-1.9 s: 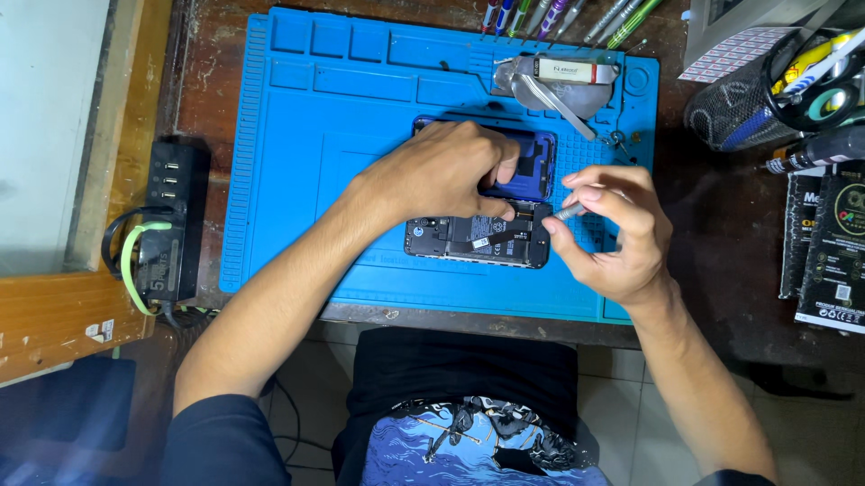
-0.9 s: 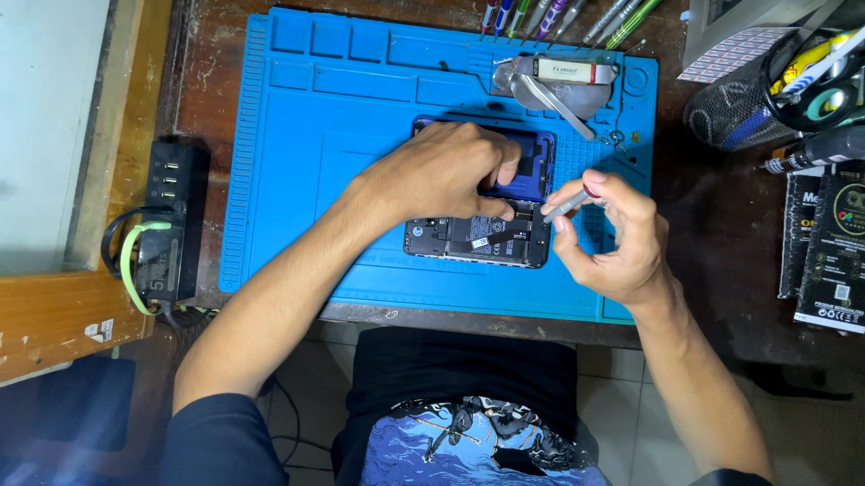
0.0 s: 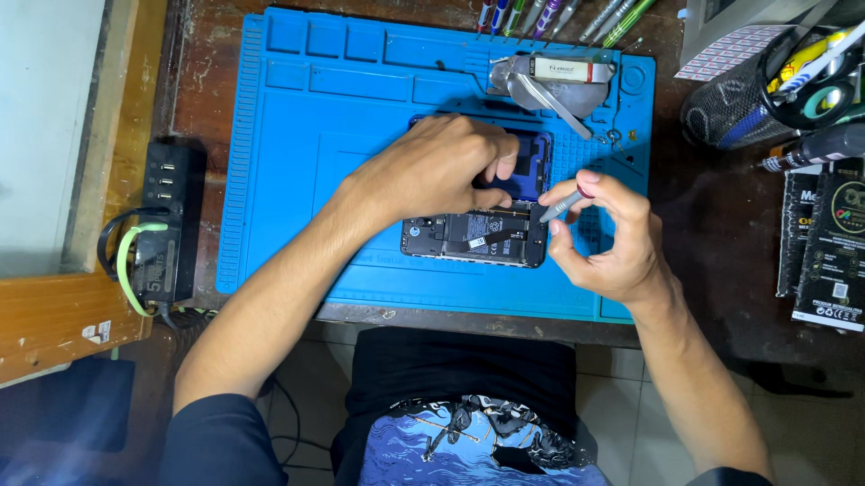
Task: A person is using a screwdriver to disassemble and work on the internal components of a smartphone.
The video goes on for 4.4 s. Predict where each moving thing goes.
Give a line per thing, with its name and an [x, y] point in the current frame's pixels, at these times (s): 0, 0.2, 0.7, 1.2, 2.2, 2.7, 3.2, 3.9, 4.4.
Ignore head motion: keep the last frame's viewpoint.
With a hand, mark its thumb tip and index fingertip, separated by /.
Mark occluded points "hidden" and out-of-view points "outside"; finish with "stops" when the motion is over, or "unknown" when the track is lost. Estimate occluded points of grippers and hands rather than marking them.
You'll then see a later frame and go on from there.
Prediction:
silver precision screwdriver with red cap: [564, 205] [569, 201] [607, 186] [582, 195] [581, 226] [573, 229] stops
left hand: [503, 203]/[493, 184] [507, 206]/[497, 191] [528, 234]/[532, 223] [493, 179]/[486, 182] [502, 207]/[490, 189] stops
right hand: [549, 217]/[581, 171] [547, 214]/[583, 167] [571, 208]/[652, 146] [556, 212]/[603, 154] [558, 229]/[599, 208] [553, 238]/[581, 215] [553, 237]/[578, 218] [554, 238]/[585, 215] [559, 240]/[593, 210]

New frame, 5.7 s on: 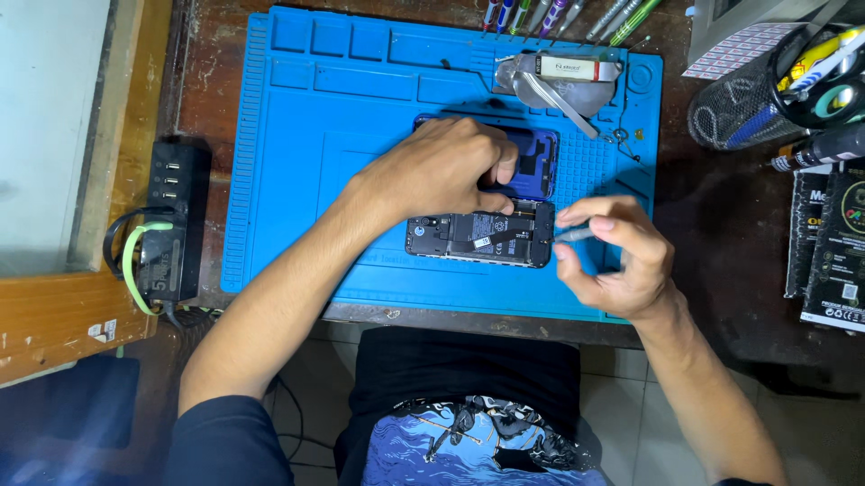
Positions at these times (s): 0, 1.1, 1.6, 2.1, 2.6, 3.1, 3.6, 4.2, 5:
silver precision screwdriver with red cap: [576, 235] [580, 229] [585, 224] [585, 220] [581, 225] [595, 211] [632, 199] [641, 198] [658, 183]
left hand: [508, 204]/[491, 184] [508, 203]/[490, 184] [508, 205]/[491, 185] [507, 204]/[490, 184] [507, 205]/[490, 185] [513, 208]/[505, 199] [536, 241]/[533, 240] [538, 247]/[540, 245] [547, 235]/[545, 240]
right hand: [566, 239]/[601, 216] [571, 237]/[606, 215] [568, 233]/[609, 204] [562, 228]/[602, 195] [559, 229]/[598, 198] [573, 226]/[626, 177] [601, 212]/[674, 167] [610, 207]/[687, 165] [630, 196]/[712, 143]

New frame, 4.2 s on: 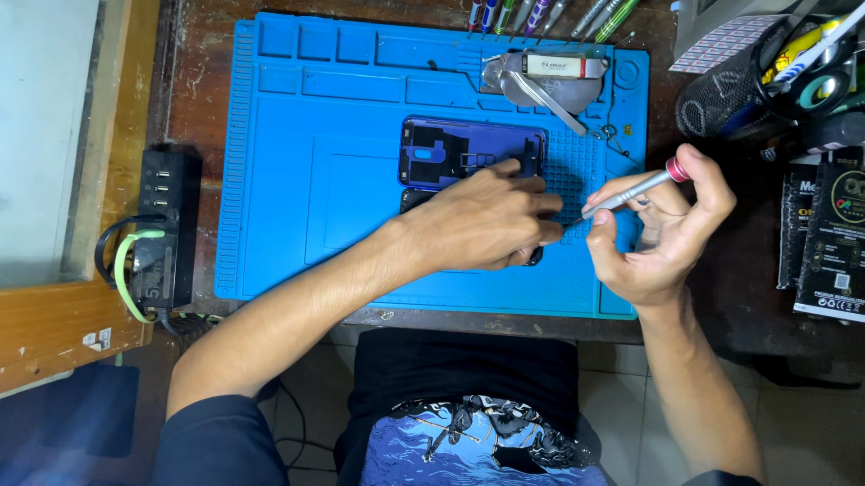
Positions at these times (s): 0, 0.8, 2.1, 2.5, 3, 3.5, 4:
silver precision screwdriver with red cap: [629, 194] [645, 179] [568, 230] [559, 241] [553, 256] stops
left hand: [530, 246]/[533, 244] [540, 233]/[538, 239] [486, 160]/[495, 147] [508, 187]/[507, 166] [514, 219]/[510, 194] stops
right hand: [599, 204]/[672, 160] [618, 193]/[696, 138] [542, 252]/[598, 188] [539, 256]/[583, 203] [532, 262]/[561, 245] [545, 263]/[577, 230] [540, 264]/[573, 248]

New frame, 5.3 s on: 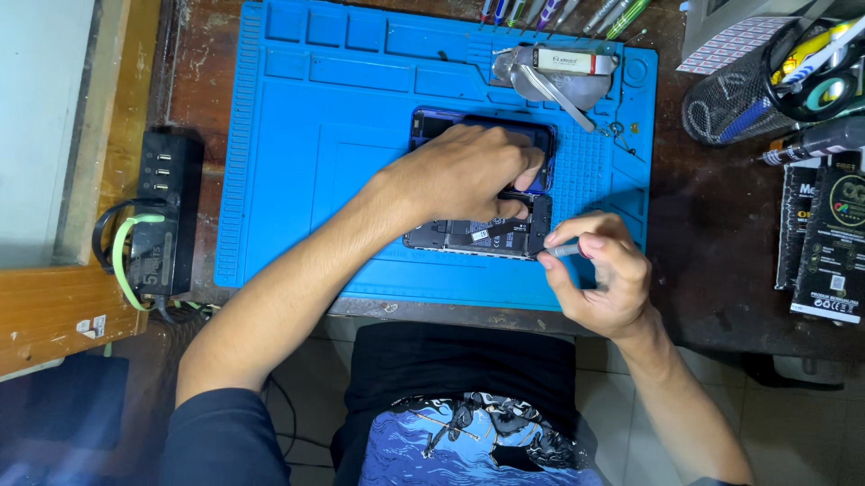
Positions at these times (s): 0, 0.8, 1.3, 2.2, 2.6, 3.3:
right hand: [546, 259]/[582, 240] [551, 260]/[583, 236] [542, 258]/[580, 241] [552, 259]/[588, 232] [544, 266]/[575, 252] [542, 264]/[574, 256]

